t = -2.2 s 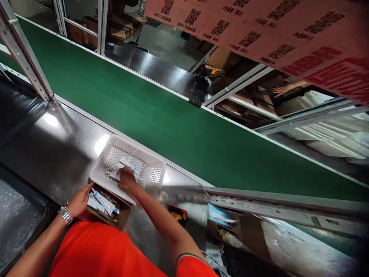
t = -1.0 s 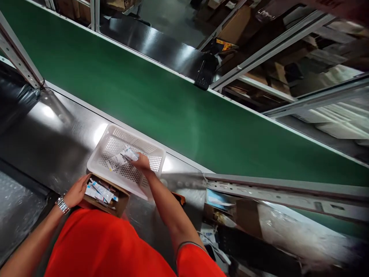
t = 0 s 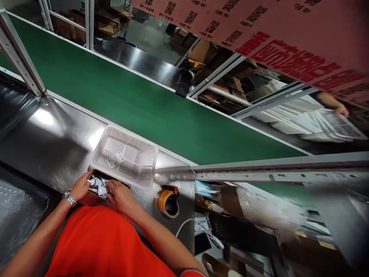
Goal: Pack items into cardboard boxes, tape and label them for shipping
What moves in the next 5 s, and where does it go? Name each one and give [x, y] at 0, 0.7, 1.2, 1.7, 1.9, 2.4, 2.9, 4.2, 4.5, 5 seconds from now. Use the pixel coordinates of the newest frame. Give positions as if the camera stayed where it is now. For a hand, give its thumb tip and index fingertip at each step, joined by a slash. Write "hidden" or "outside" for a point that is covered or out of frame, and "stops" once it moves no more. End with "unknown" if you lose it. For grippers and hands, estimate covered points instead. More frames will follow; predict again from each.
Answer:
small brown cardboard box: [105, 189] [107, 188] [107, 187] [108, 190] [107, 189] [109, 191] [111, 190] [113, 192] [110, 195] [110, 195]
bunch of white and blue tubes: [100, 187] [95, 184] [97, 183] [104, 186] [104, 186] [109, 189] [114, 190] [120, 192] [127, 220] [127, 220]
white shipping label: [116, 159] [116, 159] [116, 159] [116, 159] [116, 159] [116, 159] [116, 159] [121, 158] [129, 155] [133, 169]
left hand: [89, 181]/[95, 171] [87, 182]/[91, 171] [88, 180]/[92, 171] [88, 181]/[92, 173] [88, 179]/[91, 171] [100, 192]/[103, 189] [100, 188]/[99, 185] [110, 188]/[110, 186] [124, 176]/[121, 171] [130, 183]/[124, 187]
right hand: [107, 195]/[104, 184] [93, 188]/[95, 181] [102, 186]/[100, 181] [123, 189]/[126, 178] [127, 189]/[130, 182] [121, 191]/[118, 189] [125, 160]/[121, 156] [124, 161]/[126, 158] [126, 163]/[125, 160] [132, 179]/[125, 178]

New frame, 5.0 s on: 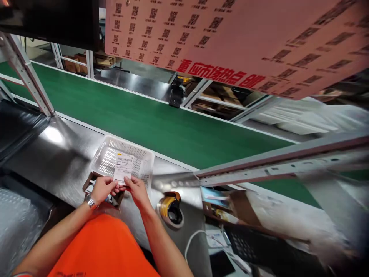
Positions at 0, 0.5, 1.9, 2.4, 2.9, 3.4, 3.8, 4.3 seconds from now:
white shipping label: [123, 168] [125, 170] [127, 171] [128, 172] [128, 172] [128, 172] [131, 172] [131, 173]
left hand: [122, 181]/[118, 187] [125, 183]/[118, 188] [127, 185]/[121, 190] [127, 186]/[120, 191] [127, 186]/[121, 191] [126, 183]/[121, 189] [106, 180]/[107, 180] [115, 187]/[115, 188]
right hand: [123, 176]/[119, 178] [126, 180]/[122, 182] [129, 182]/[126, 185] [129, 183]/[126, 185] [129, 183]/[127, 186] [129, 183]/[127, 186] [131, 182]/[130, 183] [132, 183]/[130, 186]

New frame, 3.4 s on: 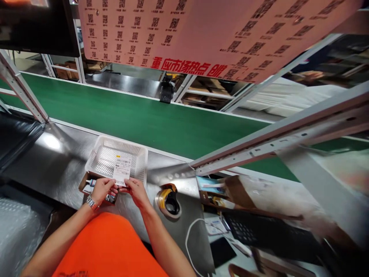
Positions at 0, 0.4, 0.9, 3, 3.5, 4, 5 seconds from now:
bunch of white and blue tubes: [91, 187] [91, 187] [91, 187] [103, 190] [100, 188] stops
white shipping label: [122, 168] [126, 169] [125, 169] [124, 160] stops
left hand: [119, 179]/[115, 185] [101, 178]/[103, 178] [111, 184]/[112, 186] [94, 186]/[96, 185] [90, 189]/[92, 182] [92, 187]/[95, 184] [89, 187]/[93, 180]

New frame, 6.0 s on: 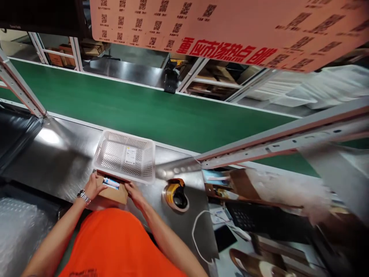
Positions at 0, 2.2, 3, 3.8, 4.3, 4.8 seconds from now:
small brown cardboard box: [112, 191] [121, 192] [138, 214] [137, 217] [139, 218] [143, 211]
yellow tape dispenser: [176, 195] [176, 193] [160, 214] [153, 214] [149, 215] [146, 215]
left hand: [104, 186]/[99, 177] [112, 180]/[110, 172] [133, 191]/[132, 188] [127, 189]/[127, 189] [136, 192]/[130, 204] [119, 182]/[117, 191]

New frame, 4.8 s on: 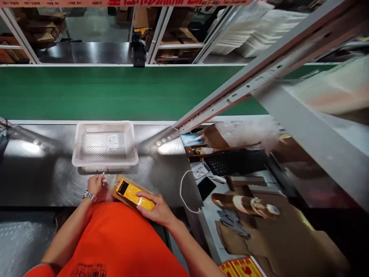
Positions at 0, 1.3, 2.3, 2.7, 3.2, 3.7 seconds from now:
small brown cardboard box: [130, 192] [133, 186] [135, 195] [134, 196] [158, 214] [112, 196]
yellow tape dispenser: [134, 195] [137, 198] [175, 221] [169, 219] [173, 225] [141, 207]
left hand: [105, 173]/[106, 182] [116, 203]/[126, 177] [115, 196]/[126, 179] [134, 214]/[149, 191] [138, 222]/[147, 185] [92, 201]/[98, 179]
right hand: [139, 207]/[133, 195] [142, 210]/[137, 198] [181, 232]/[171, 220] [175, 231]/[166, 218] [183, 241]/[170, 226] [152, 221]/[142, 209]

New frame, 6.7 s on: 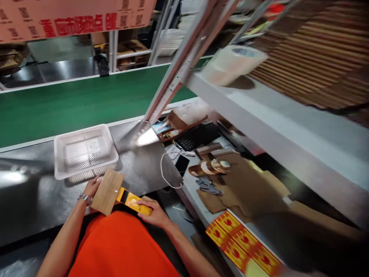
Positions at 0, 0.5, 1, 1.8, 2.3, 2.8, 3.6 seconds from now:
small brown cardboard box: hidden [111, 192] [125, 188] [127, 181] [131, 175] [134, 175] [127, 176]
yellow tape dispenser: [134, 202] [138, 194] [140, 185] [154, 201] [153, 203] [136, 197] [150, 164]
right hand: [137, 214]/[134, 205] [142, 198]/[137, 191] [143, 176]/[138, 180] [158, 193]/[149, 190] [157, 197]/[145, 192] [140, 205]/[133, 198] [139, 171]/[137, 163]

